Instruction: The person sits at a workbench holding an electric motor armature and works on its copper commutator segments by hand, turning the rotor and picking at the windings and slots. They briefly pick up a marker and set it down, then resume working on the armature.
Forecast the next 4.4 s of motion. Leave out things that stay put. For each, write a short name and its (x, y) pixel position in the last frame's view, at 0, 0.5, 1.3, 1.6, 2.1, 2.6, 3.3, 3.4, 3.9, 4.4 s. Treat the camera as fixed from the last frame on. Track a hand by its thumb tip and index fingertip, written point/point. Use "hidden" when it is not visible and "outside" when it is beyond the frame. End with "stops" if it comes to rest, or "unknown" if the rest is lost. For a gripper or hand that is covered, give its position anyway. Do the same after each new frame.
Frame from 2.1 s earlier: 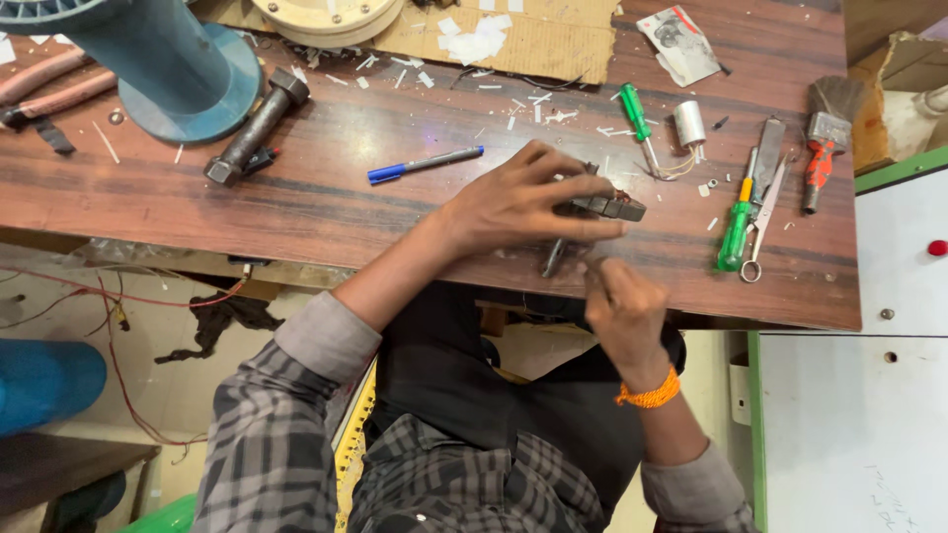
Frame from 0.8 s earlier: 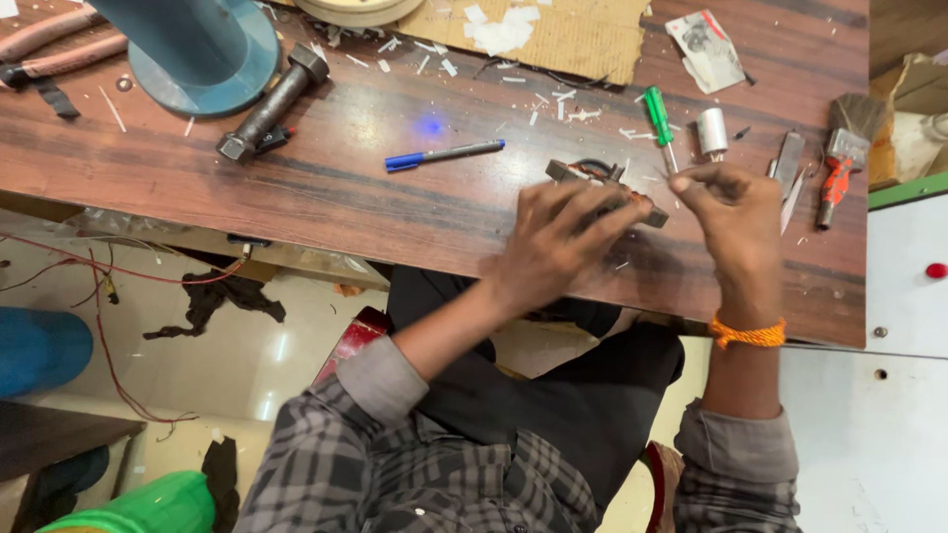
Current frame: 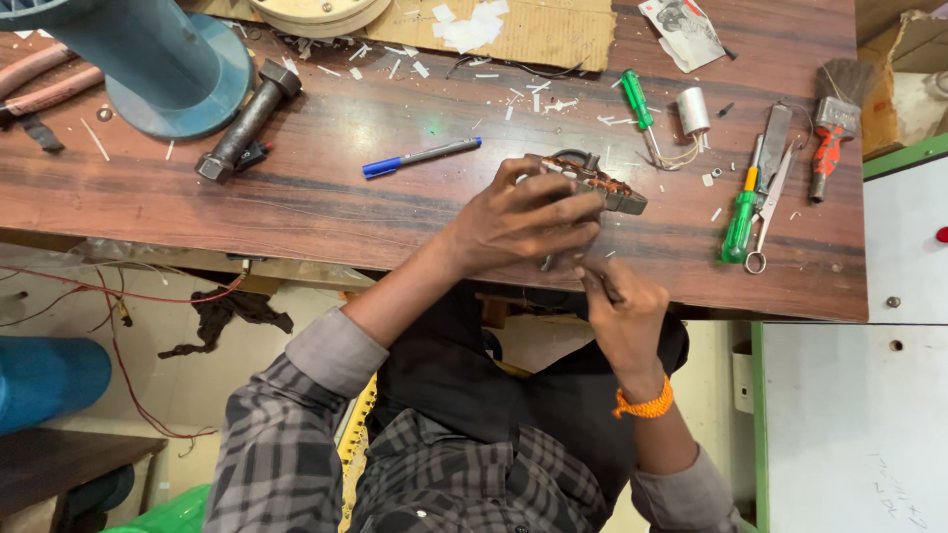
left hand: (585, 254)/(600, 226) (576, 230)/(566, 222) (589, 227)/(593, 200) (593, 213)/(637, 156) (571, 221)/(618, 212) (579, 230)/(569, 223) (585, 215)/(575, 193) (598, 232)/(608, 190) (586, 223)/(624, 196) (577, 232)/(573, 222)
right hand: (584, 268)/(587, 262) (641, 239)/(650, 232) (657, 182)/(662, 177) (664, 232)/(661, 221) (596, 256)/(593, 249) (629, 246)/(639, 239) (636, 169)/(642, 164) (657, 178)/(662, 173) (597, 245)/(596, 235) (633, 284)/(638, 265)

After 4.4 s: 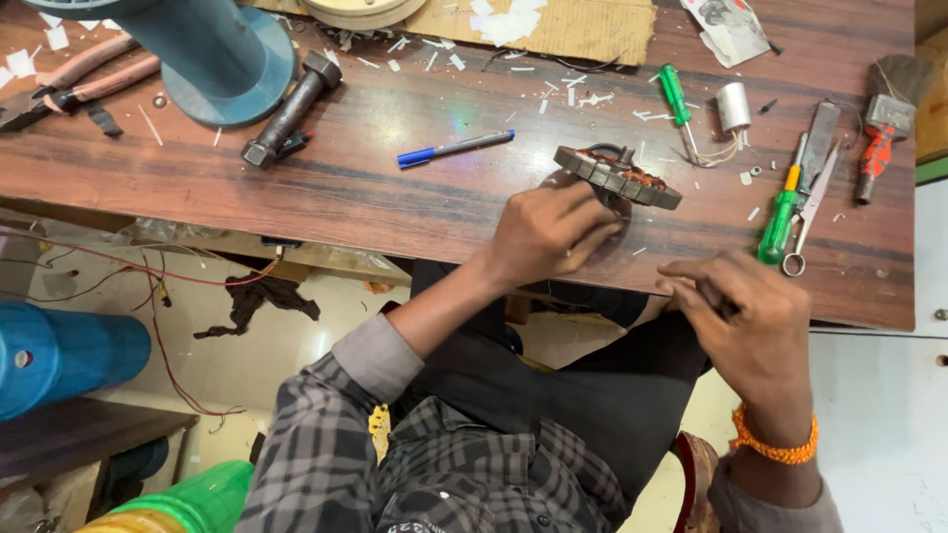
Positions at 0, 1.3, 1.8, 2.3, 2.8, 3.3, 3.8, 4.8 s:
left hand: (609, 229)/(605, 218) (627, 216)/(662, 155) (609, 227)/(616, 213) (615, 223)/(607, 215) (620, 215)/(608, 205) (621, 208)/(665, 162) (607, 229)/(614, 216) (612, 208)/(607, 216)
right hand: (666, 282)/(672, 264) (655, 241)/(659, 230) (647, 272)/(647, 256) (654, 173)/(661, 166) (690, 168)/(692, 167) (659, 249)/(660, 238) (657, 268)/(655, 254) (645, 143)/(651, 143)

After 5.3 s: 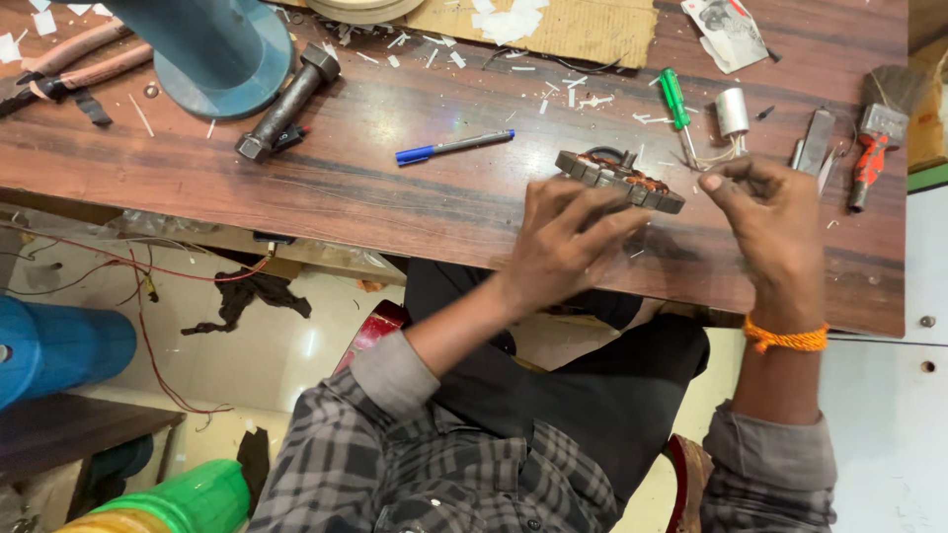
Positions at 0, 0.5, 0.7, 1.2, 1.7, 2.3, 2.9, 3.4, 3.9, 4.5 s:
left hand: (632, 233)/(640, 204) (615, 212)/(663, 177) (617, 241)/(636, 221) (616, 232)/(606, 220) (627, 210)/(622, 208) (624, 239)/(643, 200) (606, 224)/(659, 216) (586, 220)/(589, 215) (612, 260)/(633, 242) (609, 226)/(602, 222)
right hand: (704, 178)/(707, 176) (630, 254)/(630, 244) (627, 260)/(627, 249) (669, 213)/(668, 208) (661, 164)/(666, 156) (718, 201)/(720, 194) (635, 250)/(633, 242) (667, 283)/(672, 276) (648, 295)/(646, 282) (652, 179)/(654, 171)

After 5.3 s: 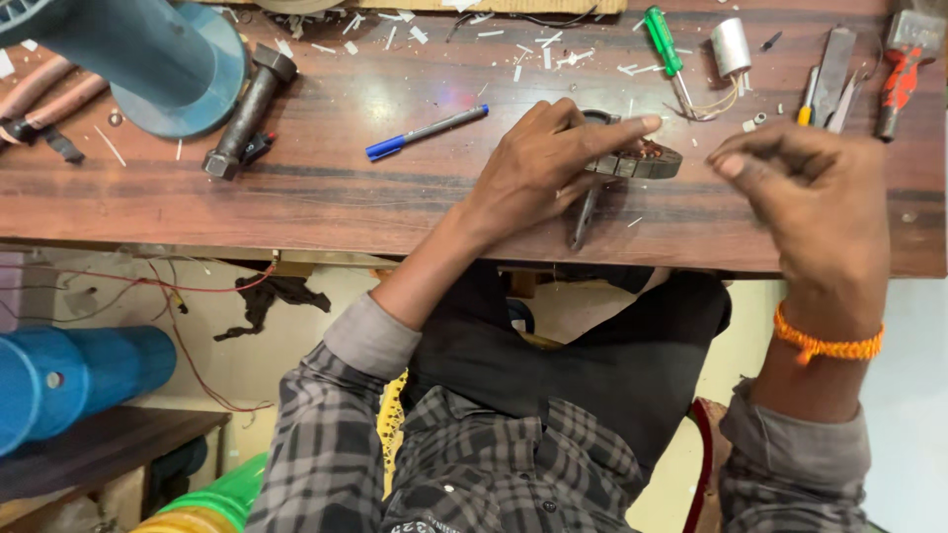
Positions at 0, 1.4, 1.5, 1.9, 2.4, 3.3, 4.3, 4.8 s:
motor armature with copper windings: (616, 157) (600, 144) (607, 146) (607, 148) (619, 156) (612, 143) (606, 146) (616, 156)
left hand: (609, 179)/(650, 114) (602, 184)/(594, 183) (609, 176)/(602, 176) (622, 196)/(611, 161) (615, 183)/(655, 139) (606, 179)/(600, 181) (627, 201)/(623, 167) (603, 176)/(634, 144)
right hand: (727, 169)/(725, 159) (624, 110)/(631, 103) (632, 107)/(634, 98) (674, 125)/(676, 120) (640, 209)/(646, 198) (639, 118)/(647, 116) (693, 101)/(701, 96) (695, 224)/(694, 215)

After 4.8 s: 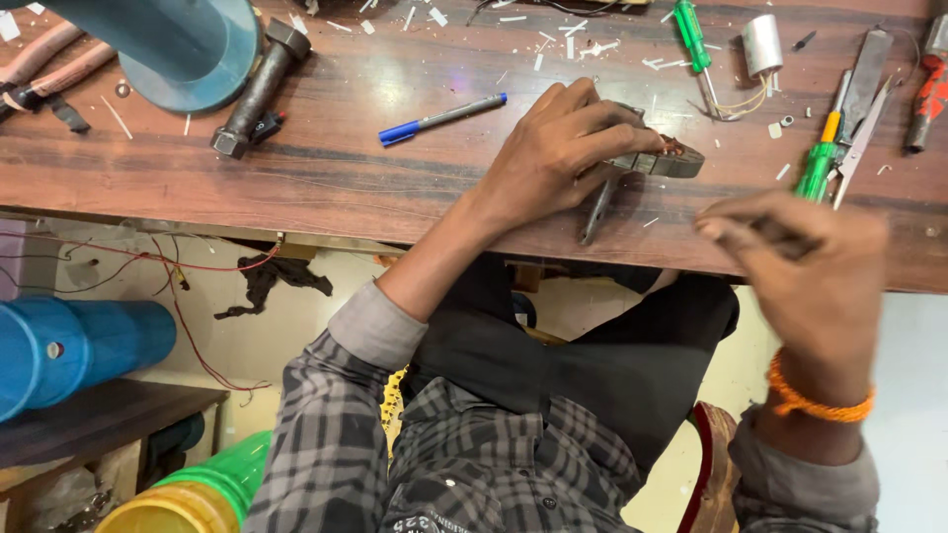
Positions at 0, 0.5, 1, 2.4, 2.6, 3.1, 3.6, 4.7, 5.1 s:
motor armature with copper windings: (637, 152) (636, 147) (622, 138) (637, 149) (632, 146) (627, 138) (640, 141) (629, 143) (626, 138)
left hand: (621, 172)/(657, 141) (626, 212)/(638, 192) (628, 197)/(628, 186) (624, 217)/(650, 195) (618, 204)/(635, 187) (626, 193)/(620, 180) (651, 197)/(650, 174) (619, 191)/(628, 181) (617, 194)/(604, 181)
right hand: (714, 227)/(714, 218) (635, 238)/(635, 227) (667, 163)/(679, 156) (634, 239)/(639, 239) (660, 266)/(661, 254) (685, 153)/(696, 152) (686, 98)/(694, 87) (642, 258)/(644, 237) (700, 188)/(712, 184)

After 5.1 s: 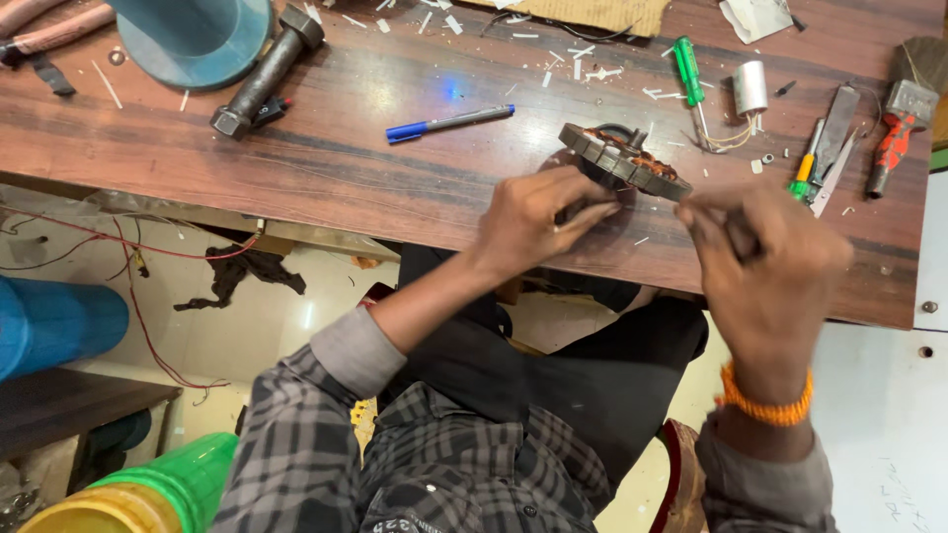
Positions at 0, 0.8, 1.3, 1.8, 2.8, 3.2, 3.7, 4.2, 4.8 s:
left hand: (611, 214)/(600, 200) (646, 219)/(673, 183) (619, 215)/(672, 192) (611, 232)/(608, 217) (642, 211)/(685, 181) (627, 200)/(674, 147) (607, 221)/(615, 202) (613, 208)/(600, 201) (637, 213)/(638, 180)
right hand: (692, 214)/(704, 211) (737, 182)/(733, 177) (635, 245)/(633, 237) (665, 288)/(678, 279) (747, 176)/(746, 173) (650, 238)/(656, 230) (652, 285)/(652, 269) (661, 157)/(673, 146) (722, 160)/(724, 156)

